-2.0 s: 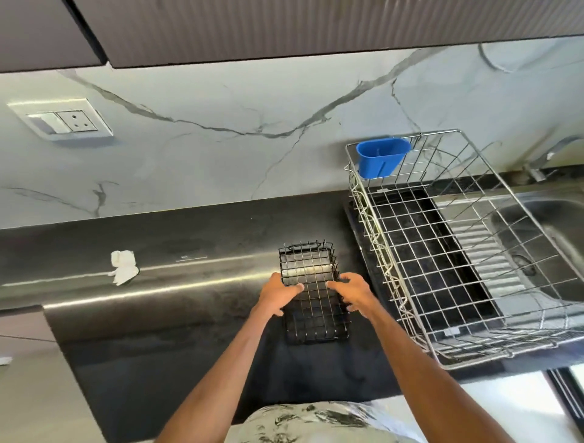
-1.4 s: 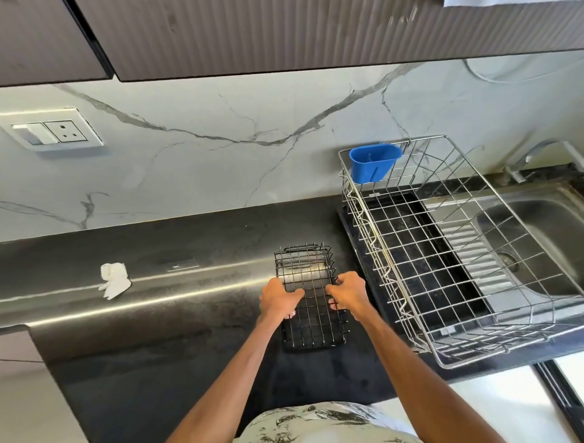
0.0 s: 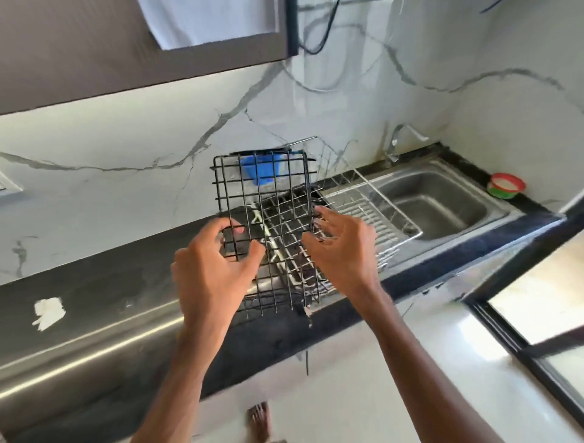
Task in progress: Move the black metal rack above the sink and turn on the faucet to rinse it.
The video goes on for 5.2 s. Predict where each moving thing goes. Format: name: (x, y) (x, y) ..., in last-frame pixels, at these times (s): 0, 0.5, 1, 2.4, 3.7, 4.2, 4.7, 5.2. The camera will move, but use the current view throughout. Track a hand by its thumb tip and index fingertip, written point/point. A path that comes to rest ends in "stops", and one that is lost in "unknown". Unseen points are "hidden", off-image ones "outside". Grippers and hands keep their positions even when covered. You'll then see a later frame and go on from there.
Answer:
black wire rack: (268, 230) (439, 205) (492, 158) (465, 160) (440, 175) (438, 179) (435, 173) (427, 166)
chrome faucet handle: (391, 158) (391, 158) (391, 158) (391, 158) (398, 151) (398, 151) (403, 148) (403, 148)
left hand: (257, 238)/(241, 227) (425, 211)/(399, 196) (479, 164)/(460, 161) (460, 171)/(448, 170) (397, 167)/(404, 156) (391, 173)/(399, 157) (405, 165)/(405, 171) (414, 160)/(421, 165)
right hand: (311, 233)/(325, 202) (476, 206)/(488, 177) (524, 154)/(539, 133) (471, 142)/(474, 153) (432, 166)/(441, 169) (431, 172)/(437, 173) (432, 170)/(435, 172) (432, 159)/(428, 163)

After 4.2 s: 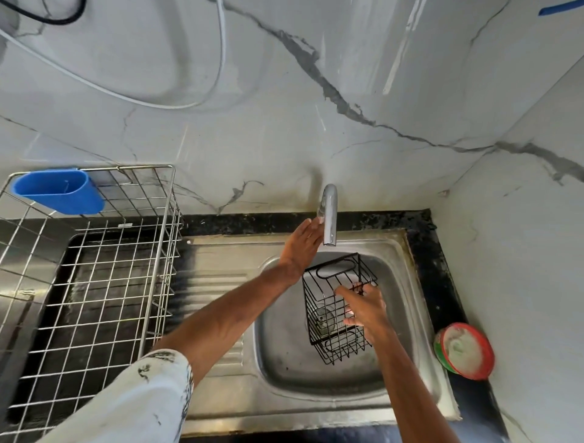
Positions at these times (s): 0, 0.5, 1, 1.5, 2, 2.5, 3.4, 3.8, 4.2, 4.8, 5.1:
black wire rack: (339, 307) (337, 298) (328, 283) (320, 293) (308, 289) (309, 283) (309, 289) (314, 291) (312, 288) (319, 278) (327, 275)
left hand: (296, 251)/(323, 230) (311, 255)/(313, 261) (319, 259)/(329, 270) (312, 266)/(319, 276) (307, 257)/(316, 271) (304, 254)/(317, 261) (306, 253)/(319, 257) (306, 255)/(316, 262) (292, 261)/(305, 265) (301, 259)/(289, 274) (313, 261)/(291, 264)
right hand: (334, 291)/(361, 284) (337, 289)/(351, 287) (342, 273)/(351, 265) (312, 263)/(313, 245) (306, 265)/(308, 246) (324, 258)/(326, 246) (304, 279)/(308, 254) (320, 254)/(321, 246) (312, 256)/(315, 259) (302, 264)/(322, 251) (299, 273)/(322, 248)

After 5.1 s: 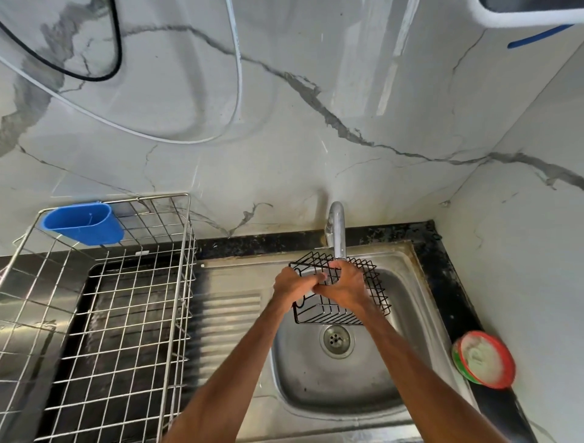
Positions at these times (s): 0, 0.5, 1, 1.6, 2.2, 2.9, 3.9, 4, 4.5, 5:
black wire rack: (339, 290) (335, 295) (336, 298) (325, 295) (315, 300) (316, 296) (350, 277) (351, 280) (339, 282) (318, 292)
left hand: (325, 276)/(304, 281) (316, 283)/(301, 286) (322, 280)/(301, 292) (311, 285)/(289, 293) (298, 289)/(282, 306) (303, 286)/(283, 301) (330, 262)/(312, 267) (329, 261)/(311, 266) (321, 268)/(303, 276) (301, 280)/(283, 294)
right hand: (313, 289)/(333, 264) (313, 280)/(318, 261) (319, 275)/(317, 257) (336, 271)/(337, 257) (324, 270)/(326, 258) (332, 274)/(330, 261) (327, 274)/(337, 254) (316, 279)/(331, 258) (341, 296)/(358, 276) (330, 301)/(335, 278)

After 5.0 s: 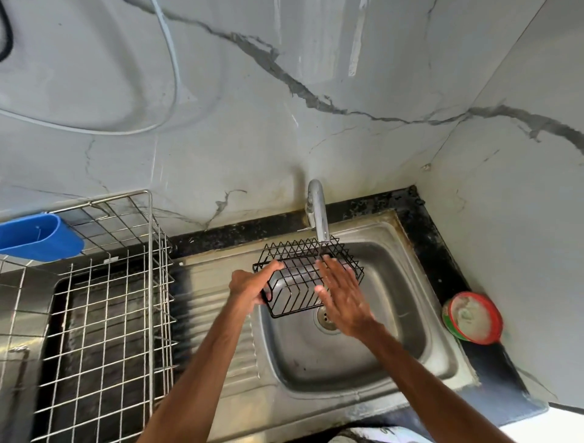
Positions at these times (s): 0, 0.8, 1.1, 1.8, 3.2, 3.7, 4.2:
black wire rack: (306, 277) (299, 289) (301, 288) (300, 289) (313, 280) (327, 267) (333, 273)
left hand: (286, 267)/(270, 283) (274, 284)/(267, 305) (273, 283)/(267, 308) (273, 294)/(266, 309) (306, 298)/(285, 266) (308, 287)/(290, 270) (303, 261)/(299, 265)
right hand: (318, 286)/(321, 260) (330, 265)/(343, 248) (291, 295)/(290, 267) (322, 250)/(328, 261) (311, 280)/(322, 261) (307, 279)/(316, 255) (299, 272)/(305, 249)

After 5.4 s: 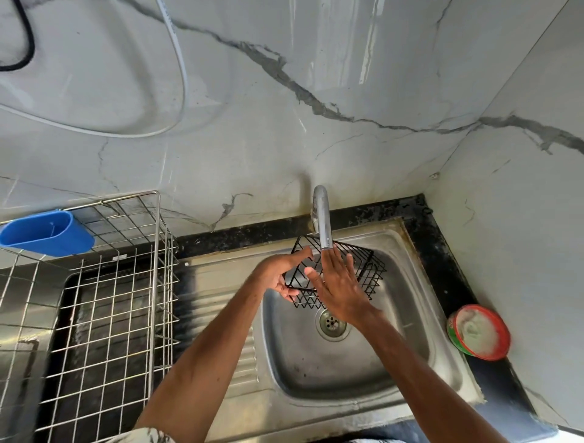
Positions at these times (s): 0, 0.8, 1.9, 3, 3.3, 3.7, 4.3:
black wire rack: (335, 272) (322, 282) (308, 285) (301, 290) (301, 285) (319, 277) (313, 275)
left hand: (316, 250)/(295, 266) (304, 271)/(278, 270) (289, 284)/(279, 290) (287, 295)/(272, 297) (287, 283)/(279, 294) (298, 260)/(281, 276) (301, 260)/(293, 270)
right hand: (308, 271)/(321, 245) (317, 259)/(321, 242) (295, 278)/(295, 252) (326, 249)/(329, 247) (329, 253)/(324, 254) (301, 280)/(307, 252) (329, 278)/(328, 251)

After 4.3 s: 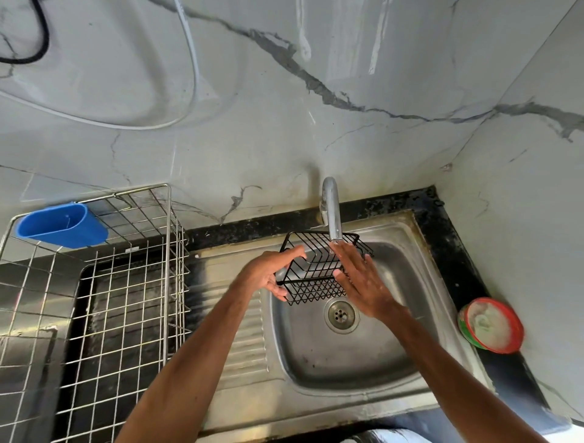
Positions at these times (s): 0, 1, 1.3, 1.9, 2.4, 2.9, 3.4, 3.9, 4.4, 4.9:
black wire rack: (322, 267) (313, 273) (324, 269) (328, 270) (317, 274) (319, 279) (324, 286) (318, 289) (319, 284) (320, 284)
left hand: (310, 252)/(302, 262) (286, 274)/(277, 276) (276, 267)/(271, 275) (333, 267)/(299, 281) (324, 284)/(299, 285) (318, 278)/(288, 288) (327, 292)/(307, 296) (323, 295)/(300, 302) (317, 288)/(297, 303) (313, 285)/(301, 299)
right hand: (338, 270)/(338, 243) (345, 247)/(349, 252) (353, 251)/(365, 254) (335, 254)/(365, 238) (327, 257)/(347, 229) (311, 281)/(318, 256) (328, 270)/(332, 236) (319, 271)/(334, 238) (323, 261)/(316, 236) (308, 266)/(320, 231)

